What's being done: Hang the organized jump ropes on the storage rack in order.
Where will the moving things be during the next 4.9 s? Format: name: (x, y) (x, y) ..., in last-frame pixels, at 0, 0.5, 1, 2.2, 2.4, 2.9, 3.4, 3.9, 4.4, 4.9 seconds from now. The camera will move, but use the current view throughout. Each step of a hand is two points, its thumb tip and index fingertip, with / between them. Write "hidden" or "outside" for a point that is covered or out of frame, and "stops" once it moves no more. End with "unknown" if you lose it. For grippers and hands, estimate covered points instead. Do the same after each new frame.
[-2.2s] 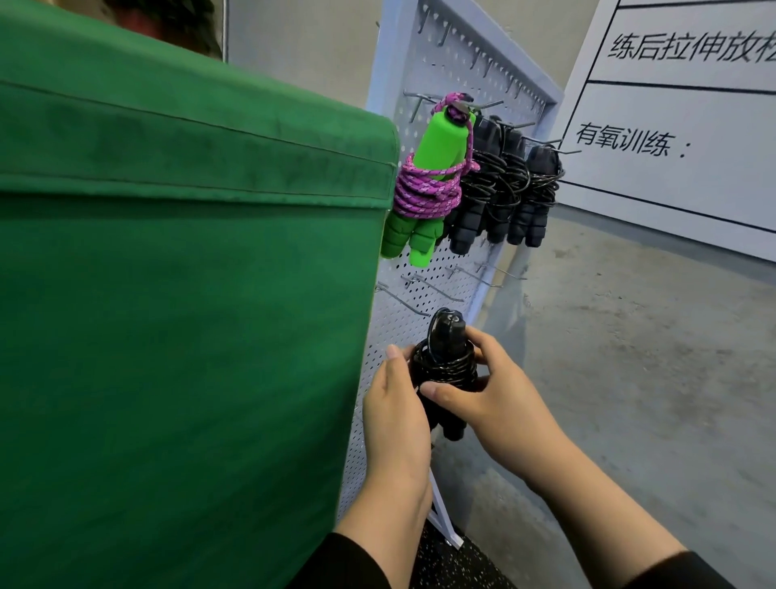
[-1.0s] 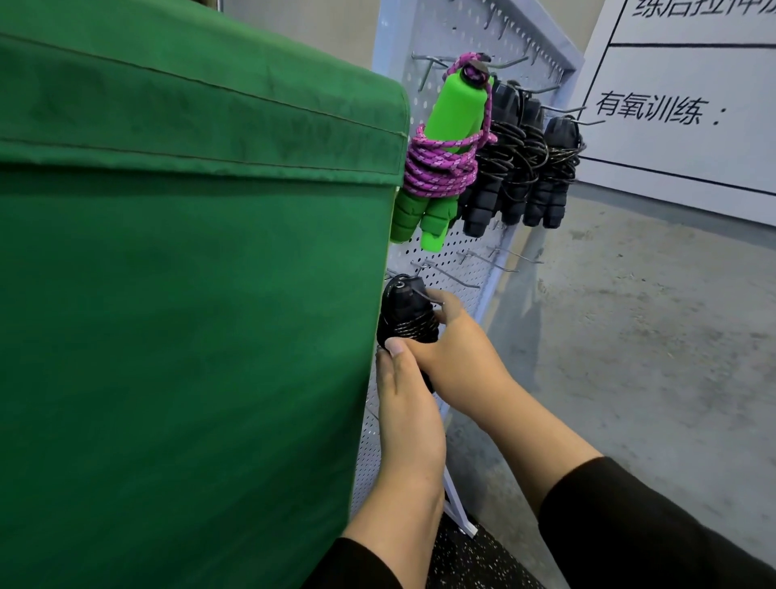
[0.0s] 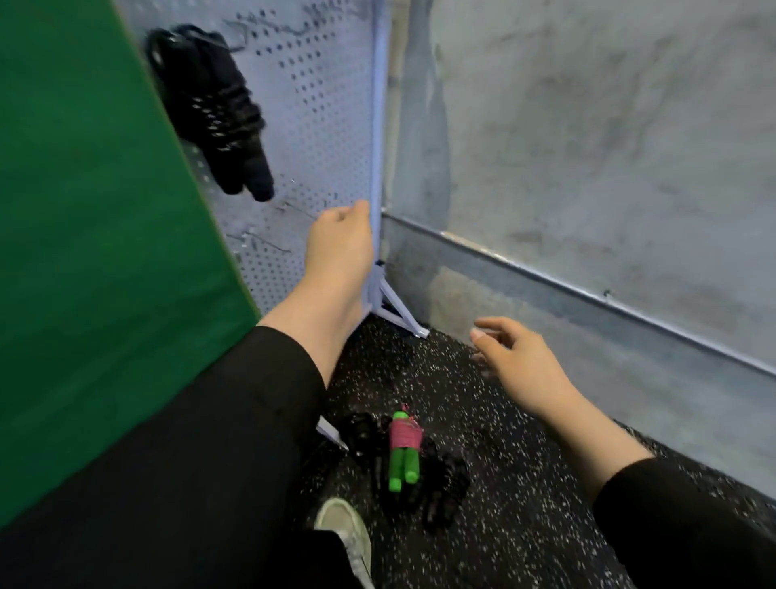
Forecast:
black jump rope: (446, 488) (446, 488) (453, 481) (458, 234) (439, 192) (365, 124) (354, 108) (332, 111) (304, 99) (288, 113)
left hand: (360, 204)/(368, 218) (472, 420)/(460, 423) (446, 417)/(447, 417) (441, 201)/(450, 216) (420, 160)/(418, 164) (313, 111)/(328, 92) (299, 100)/(313, 76) (285, 106)/(288, 87) (277, 127)/(286, 110) (300, 154)/(313, 162)
right hand: (470, 331)/(471, 324) (487, 467)/(494, 470) (440, 498)/(451, 496) (446, 260)/(464, 211) (411, 213)/(421, 174) (334, 140)/(368, 70) (322, 118)/(360, 52) (304, 119)/(331, 71) (273, 112)/(310, 56) (365, 183)/(386, 165)

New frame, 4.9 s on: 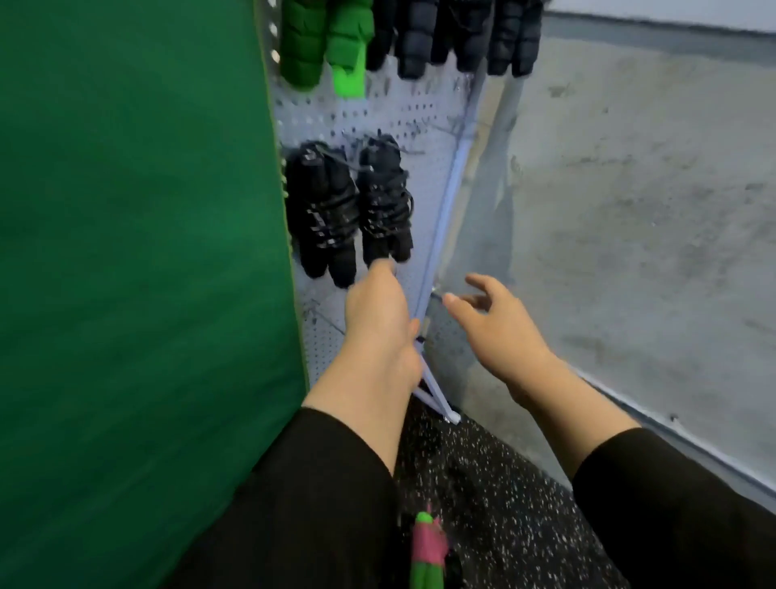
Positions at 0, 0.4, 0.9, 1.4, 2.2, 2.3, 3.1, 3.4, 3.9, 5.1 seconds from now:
green jump rope with pink cord: (427, 550) (427, 550) (427, 550) (429, 556) (629, 465) (650, 460) (569, 315) (569, 287) (547, 303) (482, 189)
left hand: (392, 259)/(401, 266) (499, 358)/(510, 368) (456, 530)/(441, 531) (442, 568)/(415, 565) (616, 474)/(604, 442) (644, 435)/(644, 421) (563, 280)/(564, 269) (556, 264)/(545, 266) (551, 254)/(557, 262) (443, 241)/(451, 230)
right hand: (447, 291)/(465, 271) (534, 516)/(536, 512) outside/(481, 577) outside/(438, 581) (618, 452)/(623, 429) (649, 452)/(647, 413) (573, 311)/(548, 294) (545, 312)/(575, 266) (542, 315)/(539, 263) (458, 200)/(479, 156)

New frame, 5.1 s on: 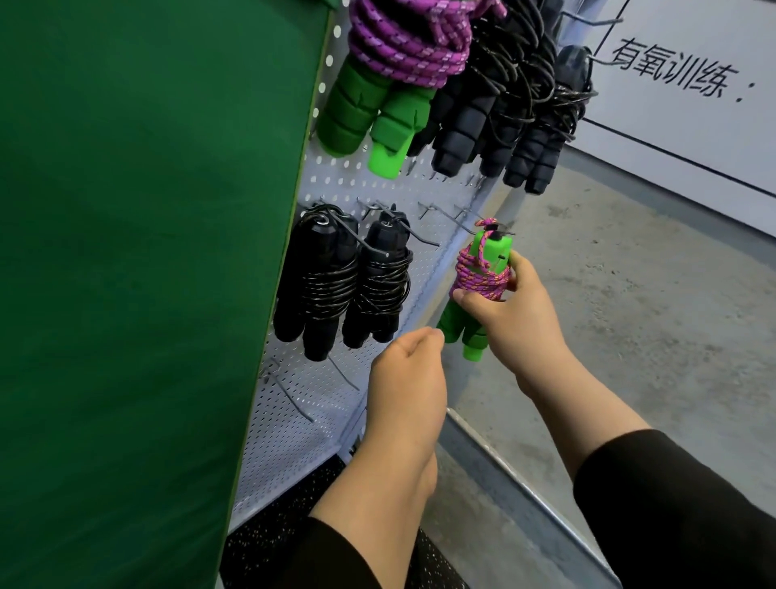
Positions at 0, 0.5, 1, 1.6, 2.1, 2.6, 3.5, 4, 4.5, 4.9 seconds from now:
green jump rope with pink cord: (480, 285) (452, 269) (432, 259) stops
black jump rope: outside outside outside outside outside outside outside (607, 585) (549, 531) (580, 525)
left hand: (435, 333)/(447, 326) (414, 331)/(425, 329) (402, 331)/(414, 333) (475, 447)/(474, 458) outside outside outside outside/(650, 582) (598, 516)/(564, 472) (639, 521)/(583, 461)
right hand: (455, 290)/(483, 252) (422, 271)/(450, 252) (414, 271)/(464, 246) outside outside outside outside outside/(627, 571) (571, 565)/(613, 510) (587, 557)/(571, 487)

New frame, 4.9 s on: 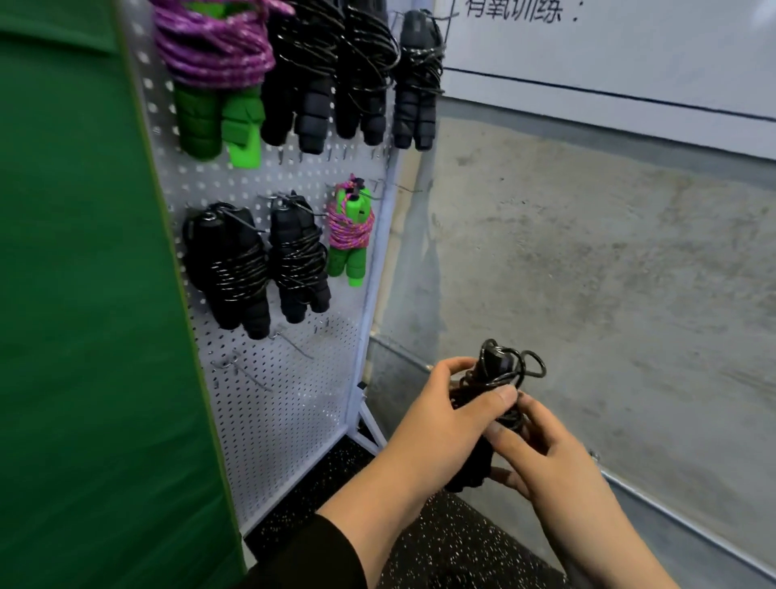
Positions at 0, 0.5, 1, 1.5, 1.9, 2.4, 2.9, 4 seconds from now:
black jump rope: (487, 410) (445, 361) (419, 288) (426, 233) (412, 232) (392, 221) stops
left hand: (512, 388)/(487, 362) (448, 320)/(441, 316) (352, 275)/(367, 281) (341, 268)/(357, 285) (349, 276)/(365, 291) (355, 279)/(367, 302) (373, 292)/(378, 317) outside/(307, 582)
right hand: (486, 429)/(485, 386) (438, 364)/(446, 334) (405, 284)/(423, 271) (416, 226)/(438, 218) (407, 228)/(424, 217) (388, 221)/(400, 217) (401, 309)/(417, 299) outside

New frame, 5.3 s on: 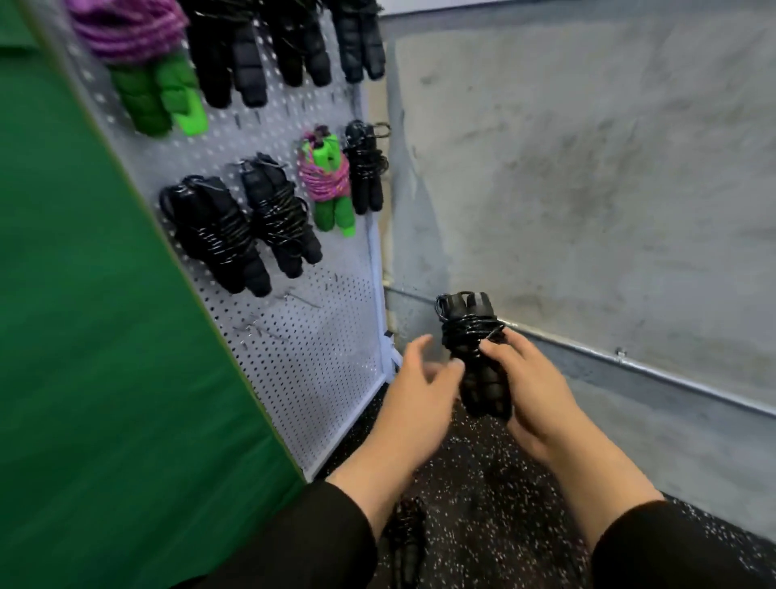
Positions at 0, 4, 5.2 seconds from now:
black jump rope: (474, 352) (272, 359) (272, 359)
black jump rope: (406, 540) (406, 540) (434, 514)
left hand: (461, 357)/(438, 326) (450, 370)/(450, 373) (429, 517)/(420, 513)
right hand: (479, 344)/(474, 329) (417, 457)/(444, 433) (444, 516)/(446, 505)

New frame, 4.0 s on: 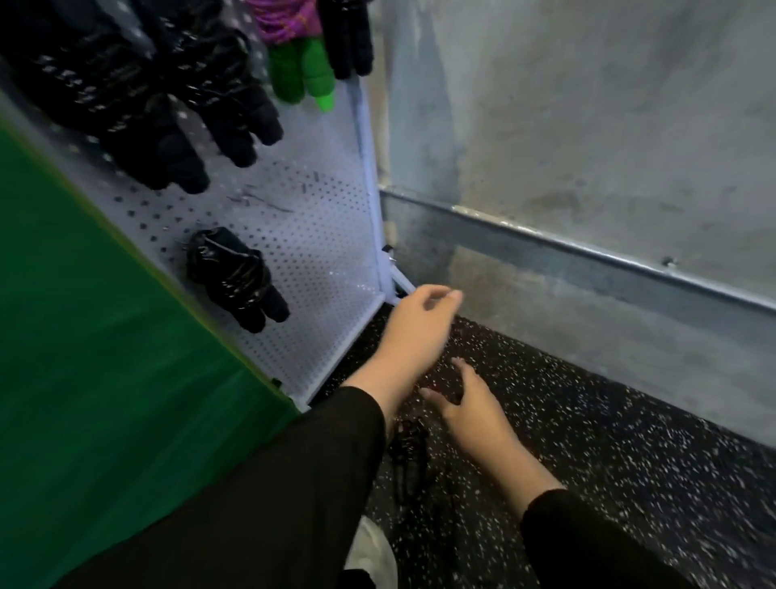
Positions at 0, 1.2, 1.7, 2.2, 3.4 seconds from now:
black jump rope: (409, 459) (436, 435) (440, 297) (332, 251) (297, 233)
left hand: (461, 290)/(460, 292) (431, 438)/(421, 434) (418, 290)/(418, 307) (314, 261)/(331, 248) (280, 256)/(292, 242)
right hand: (418, 388)/(450, 359) (446, 437)/(449, 425) (438, 291)/(452, 281) (353, 261)/(352, 225) (325, 233)/(327, 211)

